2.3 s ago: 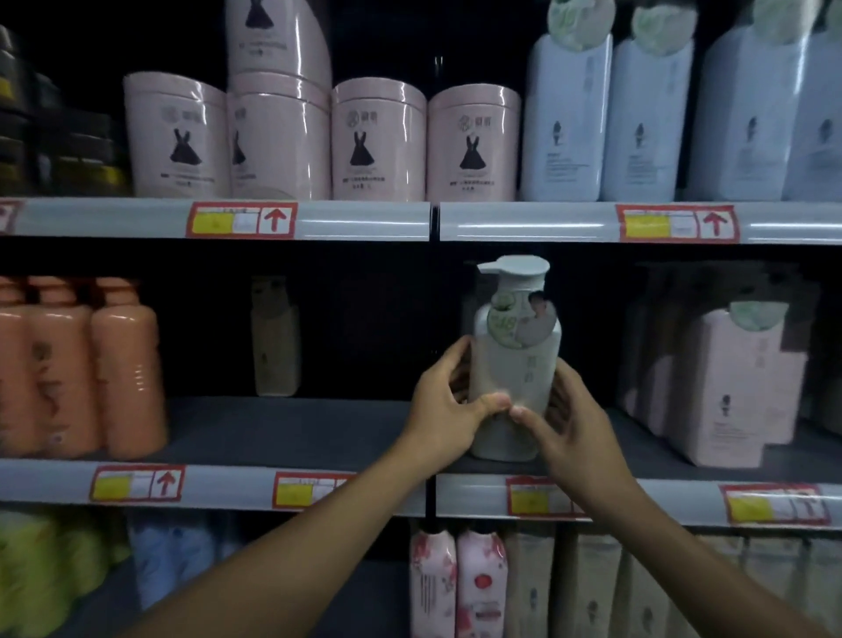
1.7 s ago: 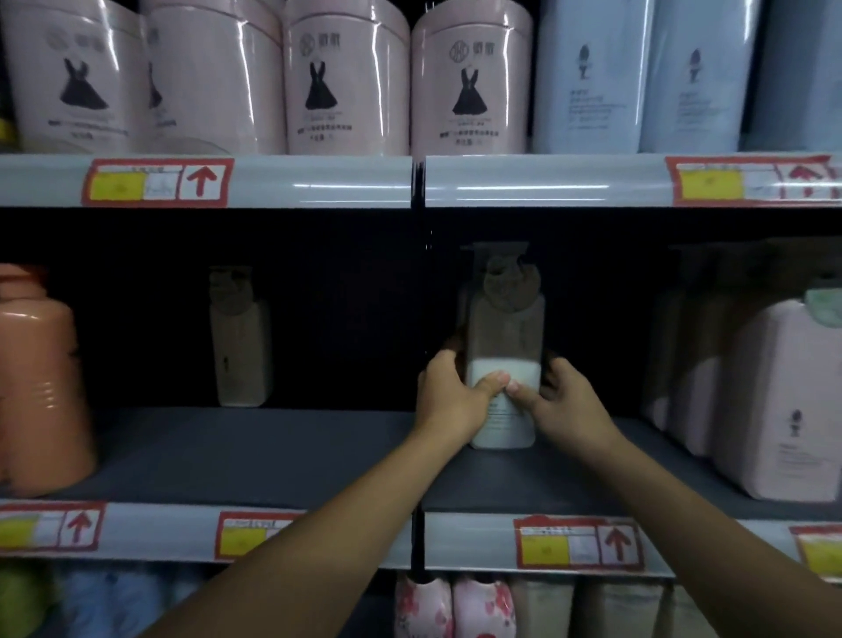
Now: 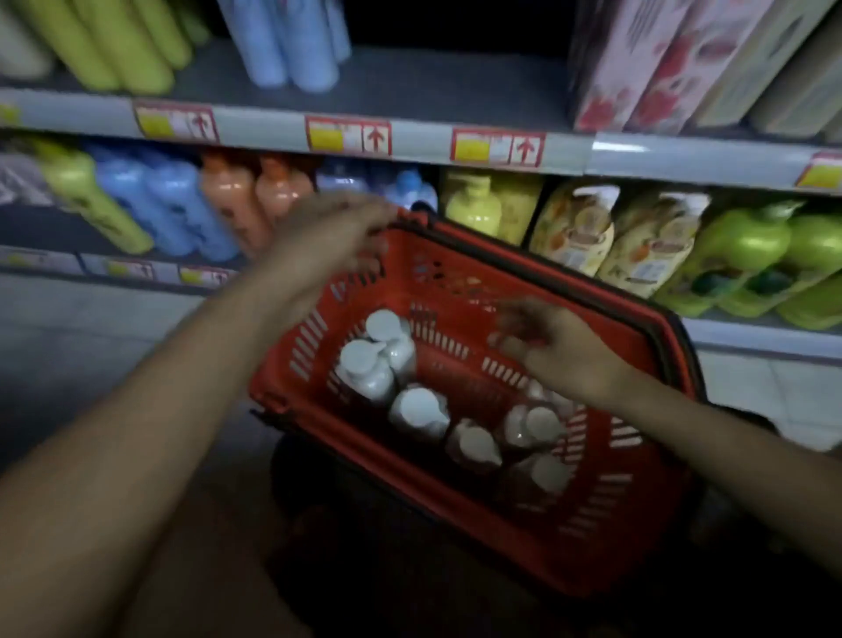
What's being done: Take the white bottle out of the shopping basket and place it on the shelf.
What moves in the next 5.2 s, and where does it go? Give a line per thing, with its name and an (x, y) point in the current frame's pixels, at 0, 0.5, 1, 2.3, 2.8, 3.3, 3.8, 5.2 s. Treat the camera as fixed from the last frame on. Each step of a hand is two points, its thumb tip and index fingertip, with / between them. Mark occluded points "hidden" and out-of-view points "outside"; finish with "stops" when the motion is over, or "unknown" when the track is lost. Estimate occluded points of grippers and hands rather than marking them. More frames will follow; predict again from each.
white pump bottle: (392, 343) (380, 338) (394, 340) (496, 131) (316, 162) (421, 201) outside hidden
right hand: (496, 344)/(496, 315) (377, 354)/(380, 308) (398, 364)/(394, 328) outside/(533, 47) (447, 219)/(419, 249) (441, 227)/(441, 207) (688, 73)/(683, 36) outside

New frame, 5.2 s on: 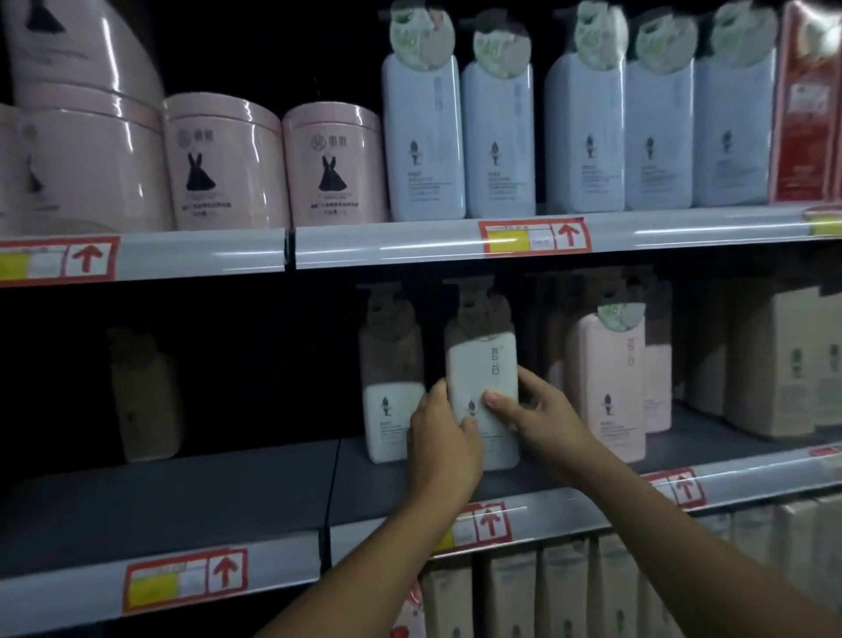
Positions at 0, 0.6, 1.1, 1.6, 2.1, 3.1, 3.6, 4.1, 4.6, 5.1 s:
white pump bottle: (482, 381) (475, 367) (473, 365) (469, 363) (465, 359) (471, 361) stops
left hand: (471, 410)/(458, 378) (434, 419)/(413, 389) (473, 422)/(448, 392) (450, 430)/(424, 394) (432, 437)/(420, 400) (417, 453)/(399, 409) outside outside outside outside
right hand: (488, 397)/(487, 372) (472, 406)/(513, 391) (473, 411)/(497, 400) (477, 419)/(501, 404) (458, 434)/(460, 405) (440, 451)/(452, 401) outside outside outside outside

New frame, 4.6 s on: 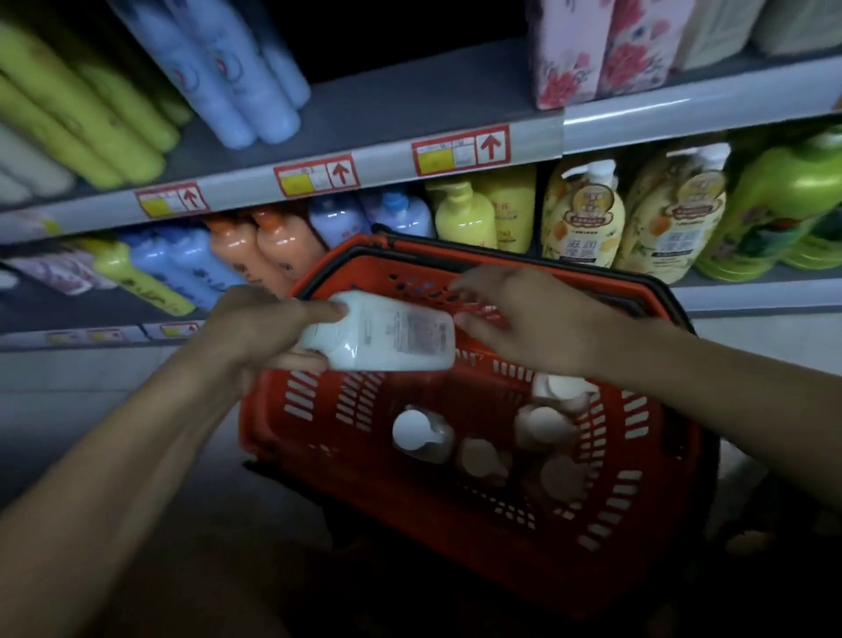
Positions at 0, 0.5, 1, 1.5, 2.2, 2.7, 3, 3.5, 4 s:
white pump bottle: (379, 332) (427, 283) (627, 96) (831, 36) hidden hidden hidden hidden hidden
left hand: (352, 310)/(320, 323) (414, 241)/(409, 251) (541, 207)/(498, 141) (619, 194)/(575, 118) unknown
right hand: (457, 318)/(450, 288) (436, 339)/(450, 242) (534, 153)/(513, 101) (665, 77)/(605, 61) unknown

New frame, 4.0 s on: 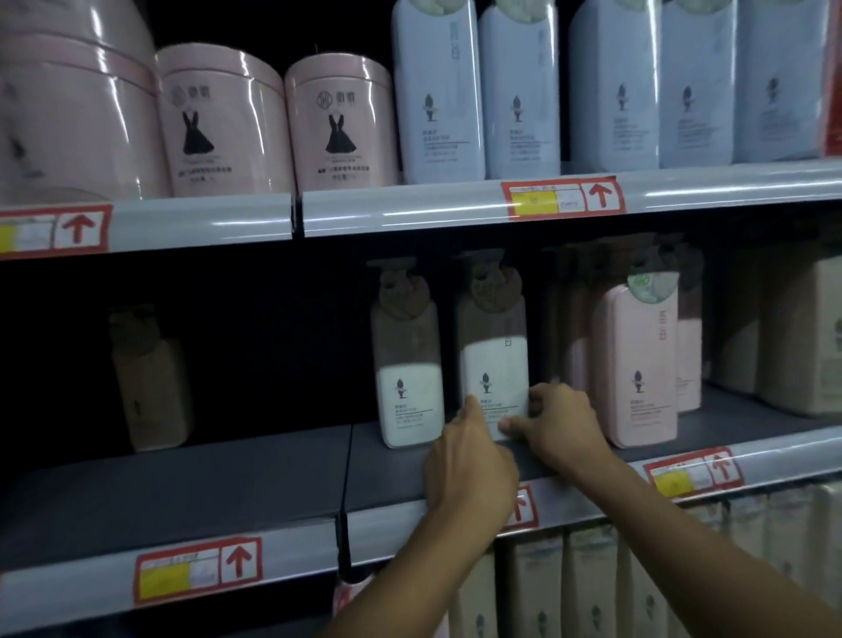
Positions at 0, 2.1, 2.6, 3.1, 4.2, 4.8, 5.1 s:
white pump bottle: (492, 351) hidden hidden hidden hidden (494, 330) (494, 330)
left hand: (494, 436)/(473, 387) outside outside outside outside outside outside

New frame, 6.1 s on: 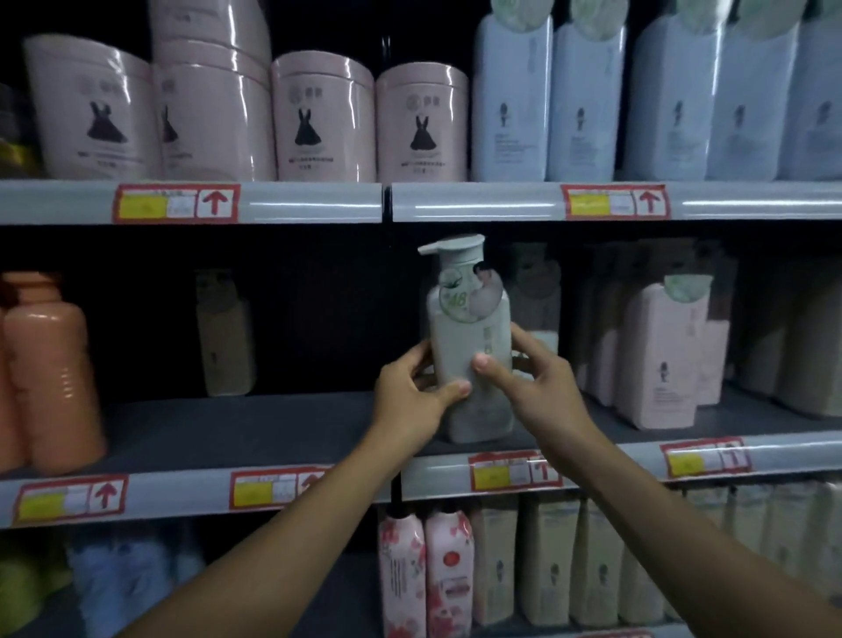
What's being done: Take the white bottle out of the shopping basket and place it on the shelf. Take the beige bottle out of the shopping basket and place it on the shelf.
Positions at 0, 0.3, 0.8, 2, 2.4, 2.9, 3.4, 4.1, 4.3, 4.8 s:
left hand: (466, 391)/(443, 341) (468, 370)/(445, 331) (457, 367)/(438, 326) outside outside outside outside outside outside outside
right hand: (478, 356)/(486, 321) (479, 353)/(487, 324) (469, 351)/(477, 327) outside outside outside outside outside outside outside

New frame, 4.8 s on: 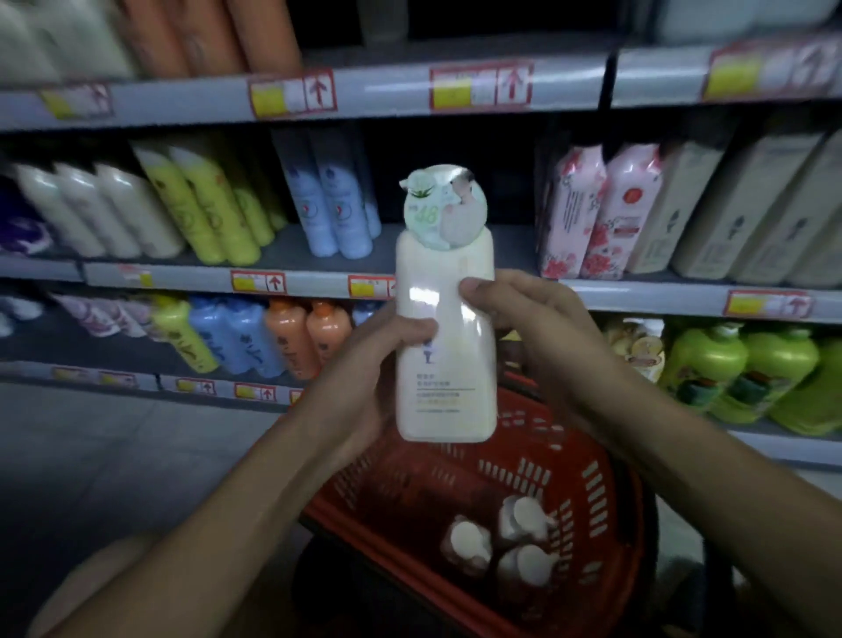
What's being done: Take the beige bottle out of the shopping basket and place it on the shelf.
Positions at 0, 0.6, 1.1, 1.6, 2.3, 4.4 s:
beige pump bottle: (446, 320) outside outside outside outside hidden
beige pump bottle: (524, 520) hidden hidden hidden hidden (495, 499)
left hand: (437, 339)/(457, 307) outside outside outside outside (449, 494)/(467, 459)
right hand: (469, 290)/(457, 292) outside (448, 11)/outside outside outside (490, 475)/(494, 465)

